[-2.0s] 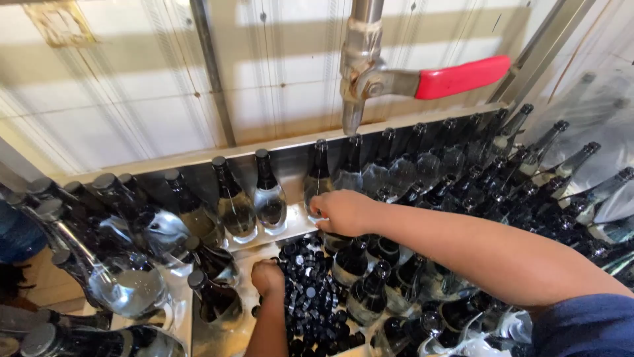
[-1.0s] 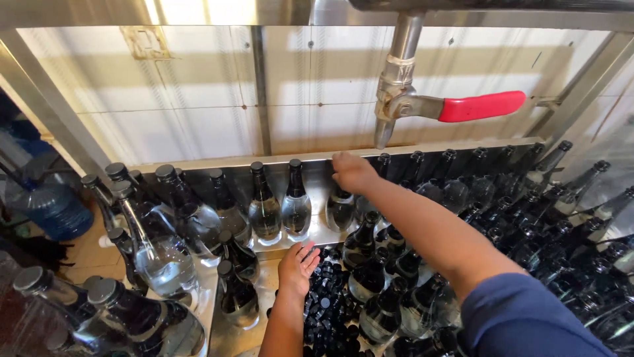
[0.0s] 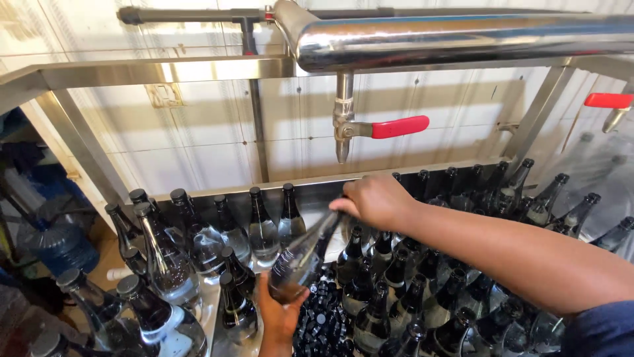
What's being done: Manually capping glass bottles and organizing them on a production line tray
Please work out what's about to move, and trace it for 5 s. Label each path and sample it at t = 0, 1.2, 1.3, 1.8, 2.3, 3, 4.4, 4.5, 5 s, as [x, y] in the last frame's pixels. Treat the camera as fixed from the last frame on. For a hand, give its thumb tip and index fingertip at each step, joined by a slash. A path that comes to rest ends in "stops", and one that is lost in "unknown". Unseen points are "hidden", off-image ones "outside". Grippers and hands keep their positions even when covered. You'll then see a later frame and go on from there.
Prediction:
clear glass bottle: [299, 261] [320, 270] [320, 259] [322, 230] [323, 223] stops
clear glass bottle: hidden hidden hidden hidden outside [392, 352] [316, 307] [313, 305] [322, 332]
left hand: [263, 275]/[276, 270] [311, 323]/[281, 291] [311, 310]/[277, 288] [302, 304]/[275, 303] [312, 291]/[298, 280] [375, 275]/[341, 231] [287, 344]/[267, 323] [266, 334]/[263, 319] [269, 332]/[290, 334]
right hand: [331, 207]/[357, 205] [367, 196]/[387, 216] [348, 186]/[354, 202] [316, 200]/[324, 201] [333, 201]/[341, 188] [389, 286]/[359, 276] [387, 240]/[379, 261] [386, 250]/[369, 240] [390, 326]/[394, 291]

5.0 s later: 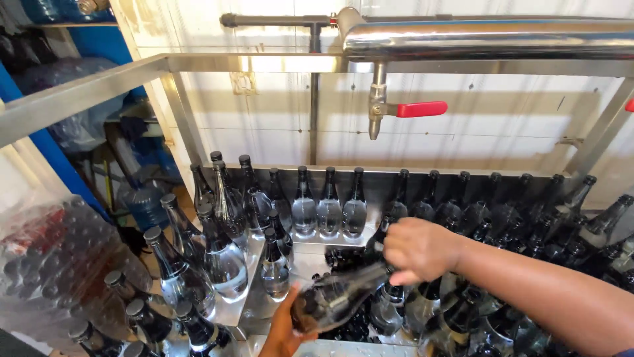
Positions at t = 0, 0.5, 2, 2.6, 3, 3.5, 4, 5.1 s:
clear glass bottle: [339, 297] [309, 293] [266, 299] stops
clear glass bottle: [387, 309] [387, 309] [387, 309] [387, 309] [392, 304] [392, 306] [384, 301] [356, 283]
left hand: [294, 285]/[311, 295] [298, 327]/[265, 307] [370, 301]/[366, 294] [393, 291]/[396, 293] outside [369, 332]/[371, 338] [354, 307]/[356, 314] [324, 323]/[323, 279]
right hand: [392, 283]/[403, 261] [341, 231]/[349, 234] [399, 289]/[396, 264] [395, 298]/[379, 284] [397, 275]/[396, 241] [393, 276]/[395, 268] [384, 285]/[382, 278] [407, 215]/[420, 235]

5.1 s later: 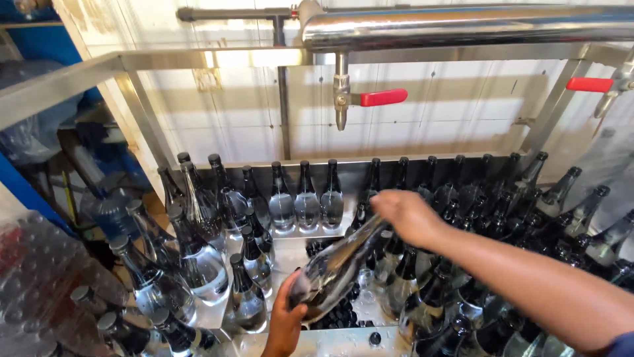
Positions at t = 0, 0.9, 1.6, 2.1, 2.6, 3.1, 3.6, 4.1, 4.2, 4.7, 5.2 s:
clear glass bottle: [333, 271] [321, 340] [325, 340] [325, 340] [324, 338] [330, 339] [325, 344] [326, 347] [326, 348] [324, 342] [328, 345]
left hand: [305, 313]/[301, 271] outside/[317, 314] outside/[323, 312] outside/[325, 314] outside/[325, 314] outside/[325, 316] outside/[319, 319] outside/[319, 323] outside/[319, 322] outside/[314, 320] outside/[314, 320]
right hand: [375, 200]/[387, 218] [320, 329]/[305, 306] [299, 323]/[329, 304] [299, 327]/[313, 280] [330, 316]/[302, 304] [327, 280]/[306, 288] [290, 308]/[289, 308] [292, 311]/[289, 312] [292, 312]/[290, 312] [314, 307]/[319, 311] [319, 313]/[326, 317]

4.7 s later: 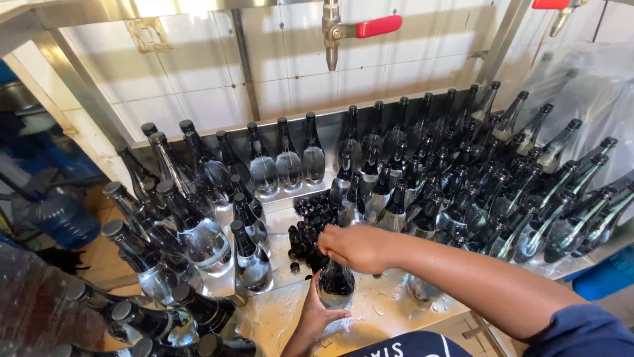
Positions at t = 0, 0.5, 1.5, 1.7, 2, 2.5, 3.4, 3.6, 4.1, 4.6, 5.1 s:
clear glass bottle: [336, 285] [339, 287] [332, 234] [320, 222] [307, 222] [277, 205] [273, 203] stops
clear glass bottle: hidden hidden hidden hidden hidden hidden [355, 206] [352, 204] [353, 204] [336, 190] [326, 206]
left hand: [353, 312]/[319, 270] [351, 311]/[318, 270] [274, 238]/[294, 240] [271, 243]/[276, 236] [301, 257]/[271, 238] [312, 244]/[287, 242] [343, 196]/[344, 193] [323, 207]/[323, 205] [314, 237]/[318, 236] [288, 210]/[298, 208] [263, 219]/[282, 219]
right hand: [329, 254]/[333, 256] [332, 259]/[339, 261] [414, 206]/[400, 182] [365, 150]/[380, 158] [337, 153]/[339, 164] [272, 188]/[274, 182] [340, 196]/[341, 195] [353, 180]/[349, 174] [352, 191]/[349, 188] [388, 127]/[367, 127] [391, 157]/[384, 157]

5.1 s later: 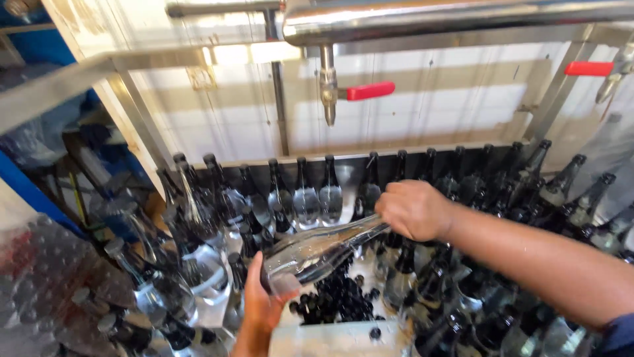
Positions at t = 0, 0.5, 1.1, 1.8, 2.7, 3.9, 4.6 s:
clear glass bottle: [317, 254] [301, 262] [309, 281] [273, 252] stops
clear glass bottle: [358, 222] [358, 222] [358, 222] [358, 222] [352, 232] [313, 241] [309, 265]
left hand: [260, 254]/[280, 256] [249, 279]/[270, 269] [327, 321]/[289, 300] [314, 306]/[315, 300] [346, 301]/[341, 296] [267, 259]/[286, 257] [255, 273]/[270, 273]
right hand: [383, 216]/[380, 213] [373, 193]/[386, 211] [331, 217]/[336, 226] [282, 239]/[290, 215] [353, 210]/[354, 197] [369, 189]/[358, 179] [371, 201]/[381, 211]

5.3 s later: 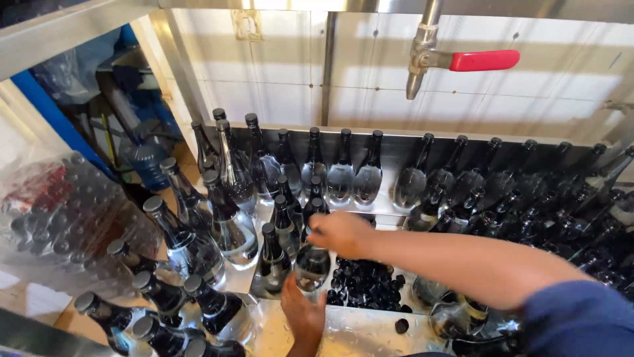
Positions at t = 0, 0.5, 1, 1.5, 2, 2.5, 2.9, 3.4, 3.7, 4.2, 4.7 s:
clear glass bottle: hidden hidden hidden hidden hidden outside outside outside [442, 290] [405, 271] [418, 245]
left hand: [325, 291]/[291, 273] [358, 300]/[346, 296] [383, 264]/[367, 257] [367, 238]/[354, 230] [407, 234]/[407, 221] [518, 277]/[489, 216] [487, 277]/[471, 244] [402, 283]/[403, 281] [347, 268]/[388, 276] [348, 264]/[350, 258] [381, 271]/[368, 225]
right hand: [308, 237]/[321, 240] [314, 236]/[319, 211] [400, 249]/[394, 230] [413, 247]/[407, 239] [439, 242]/[440, 231] [490, 282]/[497, 262] [481, 331]/[504, 322] [456, 322]/[460, 318] [543, 254]/[519, 238] [483, 229]/[480, 257] [504, 216]/[507, 241]

